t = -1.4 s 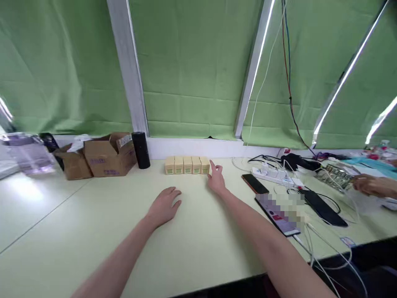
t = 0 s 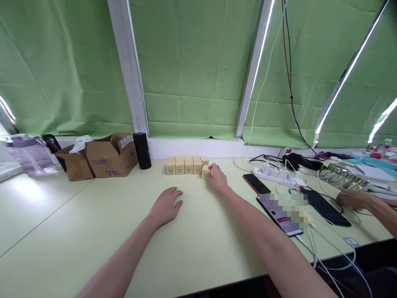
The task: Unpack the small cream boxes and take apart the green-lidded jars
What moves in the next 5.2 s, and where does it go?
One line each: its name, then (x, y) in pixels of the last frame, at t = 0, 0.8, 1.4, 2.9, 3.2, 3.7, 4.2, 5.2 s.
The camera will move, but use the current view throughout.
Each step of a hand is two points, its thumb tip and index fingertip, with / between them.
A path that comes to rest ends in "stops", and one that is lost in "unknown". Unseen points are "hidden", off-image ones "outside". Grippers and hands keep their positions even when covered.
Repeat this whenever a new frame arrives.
small cream box: (206, 172) (193, 198) (194, 197) (193, 194) (196, 187) (196, 193) (198, 196) (198, 197)
left hand: (180, 200)/(182, 194) (181, 202)/(188, 192) (180, 202)/(185, 197) (194, 201)/(188, 189) (190, 194)/(194, 186) (190, 200)/(194, 193) (192, 201)/(197, 193) (194, 203)/(199, 192)
right hand: (210, 175)/(209, 170) (201, 205)/(202, 186) (207, 196)/(206, 188) (209, 190)/(208, 182) (205, 194)/(206, 182) (201, 201)/(201, 188) (201, 203)/(201, 190) (200, 202)/(204, 189)

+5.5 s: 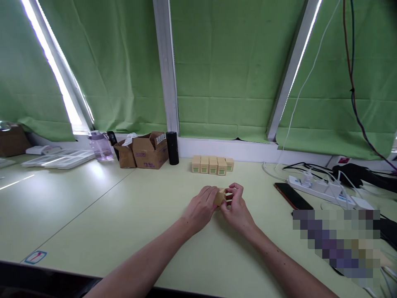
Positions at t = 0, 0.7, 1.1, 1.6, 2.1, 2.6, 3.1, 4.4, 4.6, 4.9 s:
small cream box: (220, 197) (213, 190) (215, 190) (215, 191) (215, 190) (215, 190) (215, 192) (218, 190) (211, 182) (207, 182)
green lid with white inner cup: hidden hidden (213, 192) (214, 193) (214, 190) (214, 191) (215, 193) (229, 190) (234, 188) (234, 192)
clear jar body: hidden hidden hidden hidden hidden hidden hidden (225, 192) (229, 189) (234, 197)
left hand: (216, 203)/(221, 193) (210, 198)/(209, 185) (212, 200)/(217, 184) (213, 200)/(216, 181) (212, 199)/(212, 180) (212, 199)/(211, 180) (210, 201)/(212, 180) (212, 198)/(216, 179) (206, 192)/(205, 174) (206, 186)/(196, 172)
right hand: (223, 201)/(229, 189) (231, 201)/(229, 193) (227, 202)/(218, 191) (228, 202)/(217, 191) (230, 195)/(222, 186) (228, 196)/(226, 199) (224, 201)/(221, 193) (235, 186)/(233, 188) (239, 182)/(237, 185) (236, 185)/(234, 188)

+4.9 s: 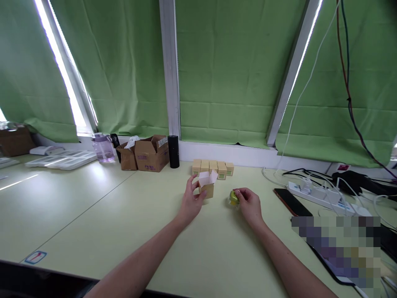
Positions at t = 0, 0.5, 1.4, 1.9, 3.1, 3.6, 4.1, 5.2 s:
small cream box: (207, 186) (206, 189) (214, 185) (215, 186) (214, 187) (217, 186) (217, 186) (218, 190)
left hand: (206, 190)/(197, 176) (200, 185)/(206, 184) (208, 194)/(208, 178) (214, 200)/(211, 180) (211, 204)/(211, 182) (212, 196)/(210, 187) (207, 192)/(209, 187) (209, 194)/(207, 186)
right hand: (236, 190)/(234, 192) (233, 193)/(233, 192) (219, 190)/(214, 191) (217, 191)/(215, 191) (217, 193)/(216, 192) (221, 190)/(220, 191) (220, 190)/(221, 192) (220, 191)/(218, 188)

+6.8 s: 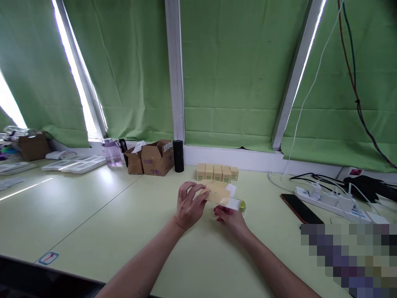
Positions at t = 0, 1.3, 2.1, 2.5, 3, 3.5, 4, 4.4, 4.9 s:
small cream box: (218, 193) (179, 188) stops
green lid with white inner cup: (243, 204) hidden (232, 202) (235, 199) (230, 197) (227, 197) (224, 200) stops
clear jar body: (242, 209) hidden (229, 206) (233, 204) (230, 204) (228, 202) (228, 203) (227, 206) (225, 206)
left hand: (207, 197)/(207, 195) (175, 183)/(171, 187) (174, 181)/(174, 177) (201, 190)/(206, 186) (213, 193)/(216, 192) (218, 198)/(220, 193) (218, 197)/(218, 200) (217, 200)/(218, 203) (215, 200)/(217, 202)
right hand: (214, 210)/(217, 205) (232, 194)/(231, 193) (232, 212)/(230, 196) (233, 208)/(234, 197) (237, 201)/(225, 194) (226, 206)/(231, 190) (225, 210)/(229, 191) (225, 211)/(225, 194) (225, 211)/(225, 194)

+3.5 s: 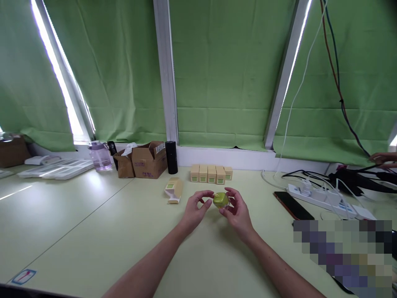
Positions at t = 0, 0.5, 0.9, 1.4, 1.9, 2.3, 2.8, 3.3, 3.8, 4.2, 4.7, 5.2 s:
green lid with white inner cup: (221, 199) (218, 202) (217, 204) (216, 204) (203, 192) (200, 192) (202, 194) (203, 195) (210, 203) (215, 203) (222, 197) (218, 202)
clear jar body: (222, 204) (221, 204) (221, 207) (219, 207) (224, 200) (241, 188) (245, 195) stops
left hand: (212, 200)/(213, 194) (211, 199)/(211, 201) (211, 202)/(212, 205) (208, 202)/(211, 204) (198, 188)/(196, 194) (197, 192)/(195, 196) (198, 196)/(196, 197) (200, 196)/(199, 198) (208, 202)/(206, 206) (207, 194)/(207, 206) (206, 193)/(205, 199) (218, 206)/(217, 196)
right hand: (219, 208)/(225, 191) (219, 212)/(222, 192) (219, 213)/(219, 195) (219, 213)/(219, 195) (226, 206)/(224, 193) (243, 192)/(245, 181) (248, 199)/(248, 187) (248, 198)/(249, 185) (220, 209)/(209, 198) (219, 207)/(216, 198) (226, 199)/(224, 197) (222, 207)/(217, 198)

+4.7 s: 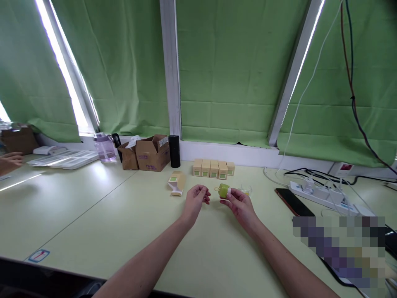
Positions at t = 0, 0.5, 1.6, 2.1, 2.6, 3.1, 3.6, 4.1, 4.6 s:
green lid with white inner cup: (225, 191) (220, 195) (220, 198) (220, 198) (218, 196) (217, 195) (216, 196) (220, 196) (219, 198)
left hand: (208, 187)/(207, 192) (220, 199)/(219, 189) (217, 197)/(222, 195) (217, 197)/(223, 195) (216, 195)/(222, 195) (214, 204)/(219, 189) (215, 201)/(213, 193) (216, 199)/(218, 186) (216, 198)/(221, 192)
right hand: (228, 193)/(225, 191) (223, 200)/(219, 192) (223, 203)/(218, 194) (223, 201)/(218, 193) (222, 200)/(217, 193) (228, 203)/(214, 196) (220, 200)/(220, 193) (225, 199)/(221, 192) (223, 201)/(217, 192)

